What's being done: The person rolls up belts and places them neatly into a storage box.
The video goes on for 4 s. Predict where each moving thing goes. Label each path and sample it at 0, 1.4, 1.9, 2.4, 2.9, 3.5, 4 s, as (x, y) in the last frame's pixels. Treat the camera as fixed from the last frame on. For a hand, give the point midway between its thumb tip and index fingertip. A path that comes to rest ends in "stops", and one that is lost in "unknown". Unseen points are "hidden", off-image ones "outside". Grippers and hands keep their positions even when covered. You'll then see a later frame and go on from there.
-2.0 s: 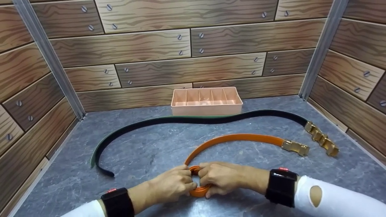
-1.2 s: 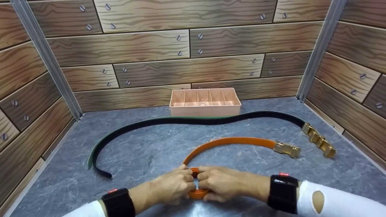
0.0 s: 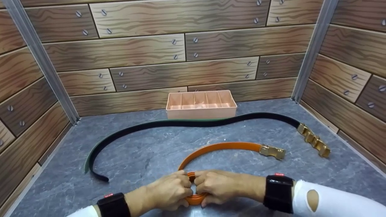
orange belt with gold buckle: (191, 158) (188, 162) (192, 175) stops
left hand: (194, 201) (200, 203) (198, 200) (203, 199) (199, 199) stops

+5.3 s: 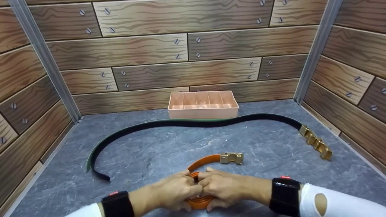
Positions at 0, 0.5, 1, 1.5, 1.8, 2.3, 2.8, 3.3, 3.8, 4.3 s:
orange belt with gold buckle: (196, 178) (196, 180) (198, 184) (198, 187) (200, 189) stops

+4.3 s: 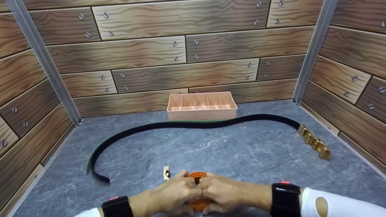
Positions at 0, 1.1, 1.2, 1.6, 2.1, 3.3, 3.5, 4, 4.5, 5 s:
orange belt with gold buckle: (198, 191) (195, 190) (195, 189) (193, 190) (190, 188) (187, 194) (189, 196) (189, 202) stops
left hand: (201, 206) (196, 197) (197, 197) (195, 194) (189, 191) (180, 187) (182, 183) (207, 178) (197, 182) (196, 200)
right hand: (206, 207) (206, 205) (202, 203) (199, 197) (200, 195) (202, 195) (204, 197) (200, 204) (202, 203) (204, 202)

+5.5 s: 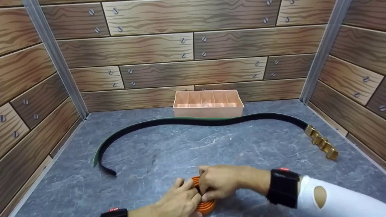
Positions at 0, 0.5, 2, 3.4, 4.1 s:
orange belt with gold buckle: (201, 197) (202, 199) (194, 184) (190, 182) (192, 179)
left hand: (205, 206) (206, 204) (197, 189) (192, 180) (196, 180)
right hand: (210, 199) (213, 203) (213, 196) (198, 196) (185, 206)

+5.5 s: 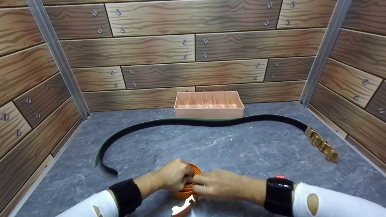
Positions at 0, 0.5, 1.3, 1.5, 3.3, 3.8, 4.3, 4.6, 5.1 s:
orange belt with gold buckle: (189, 183) (192, 183) (192, 173) (192, 173) (185, 184) (180, 183) (181, 184) (181, 183) (184, 186)
left hand: (194, 181) (195, 181) (195, 181) (195, 181) (190, 187) (189, 172) (187, 174) (184, 187) (188, 193)
right hand: (201, 192) (203, 212) (183, 201) (183, 201) (190, 189) (190, 190) (192, 190) (194, 191) (200, 191)

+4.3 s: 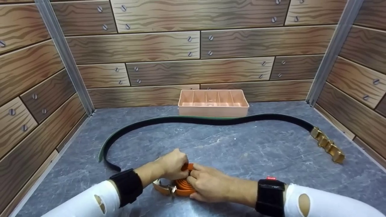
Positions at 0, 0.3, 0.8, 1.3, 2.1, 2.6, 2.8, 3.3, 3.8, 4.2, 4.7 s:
orange belt with gold buckle: (184, 182) (184, 181) (187, 184) (192, 185) (194, 183) (193, 161) (195, 145) (197, 129) (197, 126) (209, 117) (233, 96)
left hand: (190, 172) (186, 185) (191, 191) (192, 197) (192, 194) (198, 175) (203, 160) (208, 141) (213, 139) (206, 134) (182, 160)
right hand: (195, 188) (197, 189) (203, 190) (207, 187) (206, 187) (206, 152) (205, 144) (204, 124) (205, 120) (215, 111) (238, 92)

